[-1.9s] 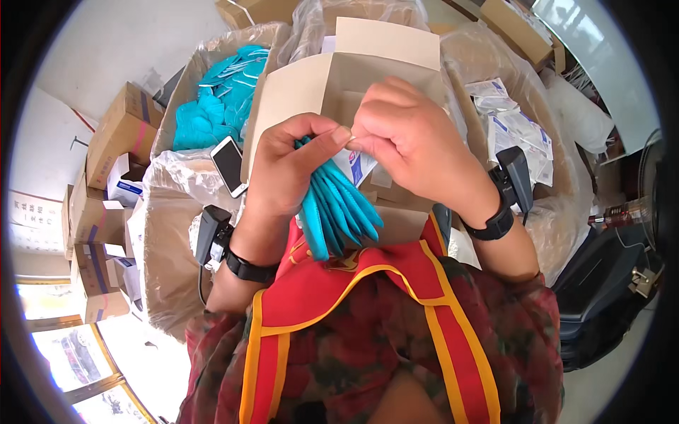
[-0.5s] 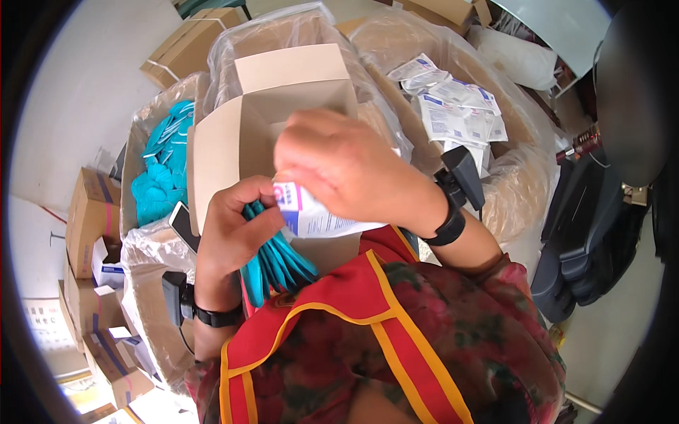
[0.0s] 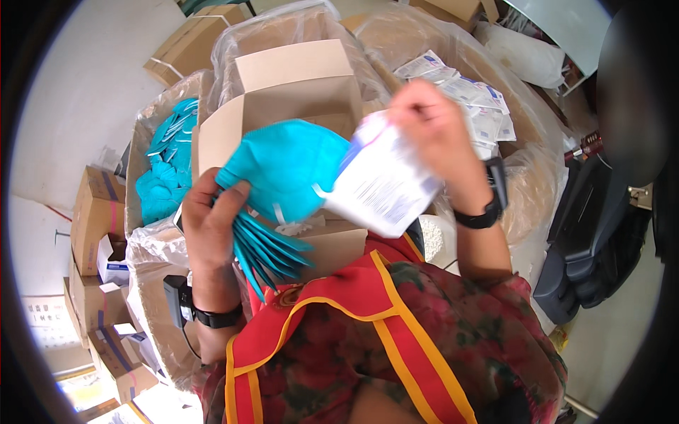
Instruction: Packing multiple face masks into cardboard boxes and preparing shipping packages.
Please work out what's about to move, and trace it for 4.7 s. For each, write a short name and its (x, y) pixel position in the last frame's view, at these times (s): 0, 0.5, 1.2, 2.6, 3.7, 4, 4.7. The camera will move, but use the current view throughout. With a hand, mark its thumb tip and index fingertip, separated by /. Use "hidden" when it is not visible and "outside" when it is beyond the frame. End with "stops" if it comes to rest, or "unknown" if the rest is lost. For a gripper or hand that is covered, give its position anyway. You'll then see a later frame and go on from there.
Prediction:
stack of teal face masks: (271, 217) (263, 201) (254, 198) (229, 159) (241, 131) (210, 118) (212, 213)
white printed mask wrapper: (384, 178) (510, 104) hidden hidden hidden hidden hidden
left hand: (243, 185)/(245, 181) (246, 165)/(244, 162) (187, 133)/(215, 131) (236, 228)/(233, 114) (246, 167)/(266, 142) (186, 155)/(229, 132) (189, 253)/(210, 215)
right hand: (392, 112)/(395, 118) (527, 85)/(530, 80) (278, 180)/(263, 152) (273, 170)/(216, 72) (331, 137)/(294, 30) (297, 197)/(275, 178) (316, 201)/(302, 192)

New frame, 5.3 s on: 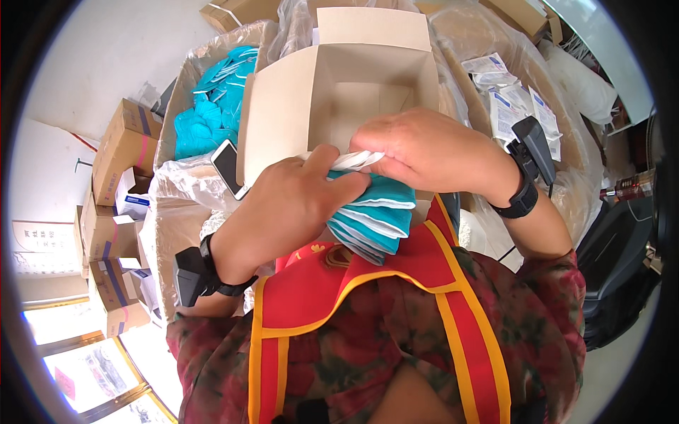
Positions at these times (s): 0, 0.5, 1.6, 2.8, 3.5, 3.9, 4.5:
stack of teal face masks: (369, 212) (366, 219) (379, 226) (250, 193) (339, 220) (347, 228) (273, 200)
left hand: (322, 209)/(359, 182) (322, 207)/(355, 187) (322, 224)/(355, 192) (224, 202)/(224, 178) (303, 211)/(325, 189) (313, 217)/(332, 191) (253, 203)/(247, 183)
right hand: (376, 168)/(367, 154) (404, 170)/(397, 154) (400, 185)/(393, 168) (577, 187)/(575, 189) (360, 151)/(353, 149) (358, 188)/(364, 173) (565, 173)/(560, 175)

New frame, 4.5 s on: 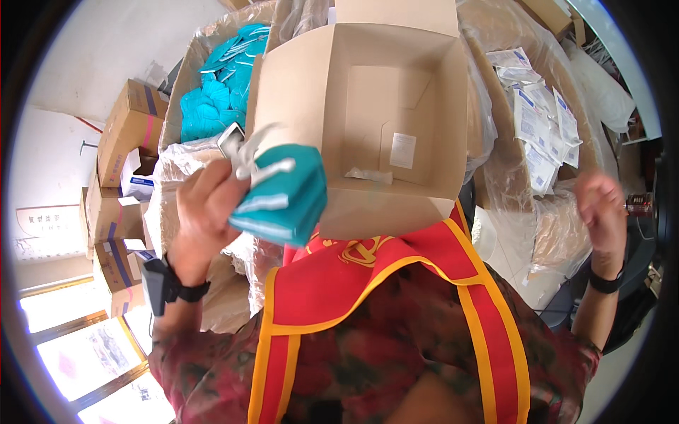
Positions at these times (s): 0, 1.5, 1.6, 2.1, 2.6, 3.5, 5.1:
stack of teal face masks: (280, 195) (366, 249) (365, 243) (325, 228) (235, 175) (359, 237) (367, 248)
left hand: (258, 198)/(251, 177) (320, 225)/(350, 206) (319, 221)/(348, 199) (288, 230)/(294, 191) (200, 189)/(204, 174) (310, 215)/(341, 207) (316, 218)/(343, 215)
right hand: (590, 191)/(584, 192) (391, 191)/(379, 179) (402, 192)/(395, 179) (501, 270)/(511, 261) (604, 203)/(597, 227) (361, 196)/(365, 184) (376, 185)/(374, 159)

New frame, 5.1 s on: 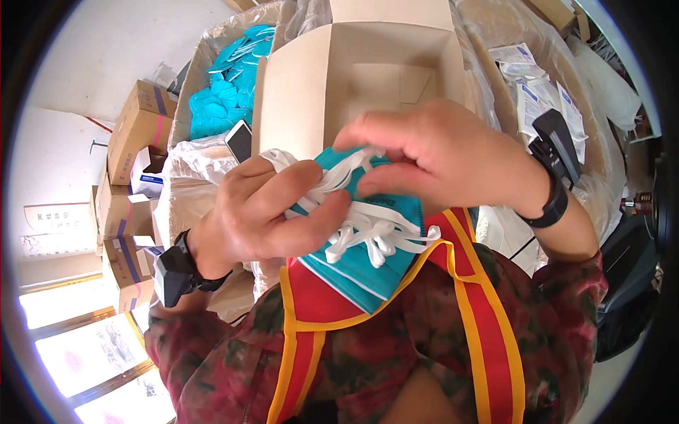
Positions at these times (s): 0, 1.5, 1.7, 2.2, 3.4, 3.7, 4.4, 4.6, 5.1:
stack of teal face masks: (361, 235) (313, 207) (200, 142) (134, 82) (174, 92) (169, 94) (176, 116) (201, 165) (367, 246)
left hand: (314, 208)/(338, 203) (269, 204)/(273, 175) (193, 165)/(180, 139) (136, 106)/(156, 81) (154, 101)/(194, 75) (158, 95)/(212, 61) (172, 158)/(213, 104) (254, 152)/(241, 116) (307, 217)/(333, 164)
right hand: (368, 174)/(367, 149) (505, 249)/(509, 243) (566, 204)/(562, 214) (473, 99)/(460, 140) (333, 218)/(335, 228) (331, 226)/(330, 234) (376, 183)/(373, 193) (398, 182)/(405, 180) (429, 202)/(423, 185)

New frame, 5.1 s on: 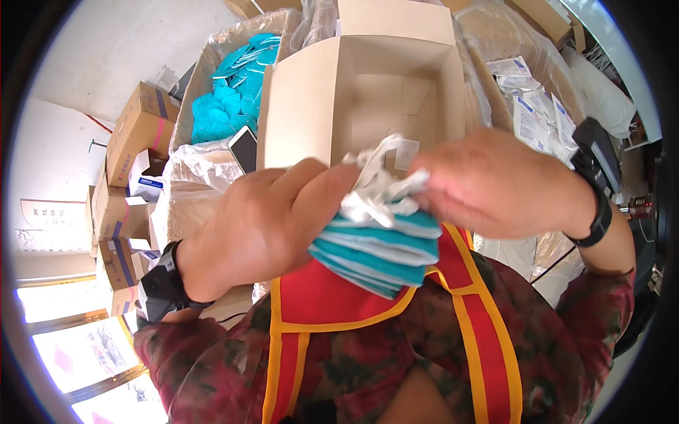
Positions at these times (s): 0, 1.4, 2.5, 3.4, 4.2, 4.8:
stack of teal face masks: (377, 244) (332, 215) (350, 222) (378, 253) (380, 231) (193, 105)
handful of small white strap clips: hidden (431, 146) (467, 140) hidden hidden hidden
left hand: (317, 216)/(347, 164) (284, 210)/(290, 191) (299, 211)/(317, 216) (332, 226)/(350, 236) (323, 209)/(340, 200) (189, 129)/(177, 101)
right hand: (435, 203)/(429, 187) (409, 165)/(394, 174) (467, 99)/(464, 136) (381, 167)/(381, 167) (423, 205)/(426, 195) (540, 188)/(538, 199)

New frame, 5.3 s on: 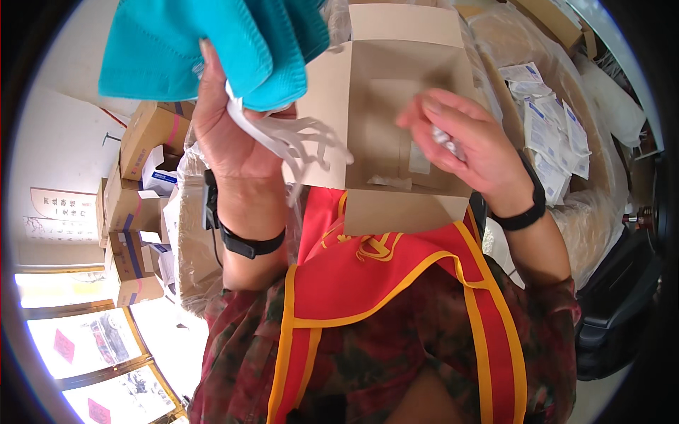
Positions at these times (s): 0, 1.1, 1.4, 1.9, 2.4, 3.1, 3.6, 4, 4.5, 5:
stack of teal face masks: (212, 48) (239, 47) (237, 51) (192, 73) (365, 229) (228, 170) (291, 139) (314, 142) (396, 165) (428, 121)
handful of small white strap clips: (446, 141) hidden hidden hidden hidden hidden (507, 261) hidden hidden hidden
left hand: (204, 53)/(238, 30) (240, 52)/(269, 32) (239, 44)/(269, 26) (183, 85)/(209, 64) (310, 215)/(336, 168) (212, 179)/(208, 164) (274, 152)/(263, 128) (301, 160)/(285, 122) (378, 167)/(376, 129) (400, 163)/(389, 86)
right hand: (432, 95)/(408, 124) (359, 164)/(337, 201) (355, 195)/(318, 221) (393, 173)/(391, 198) (428, 199)/(436, 199) (548, 217)/(539, 240) (517, 246)/(509, 244) (512, 257)/(503, 253) (493, 199)/(501, 143) (468, 145)/(466, 91)

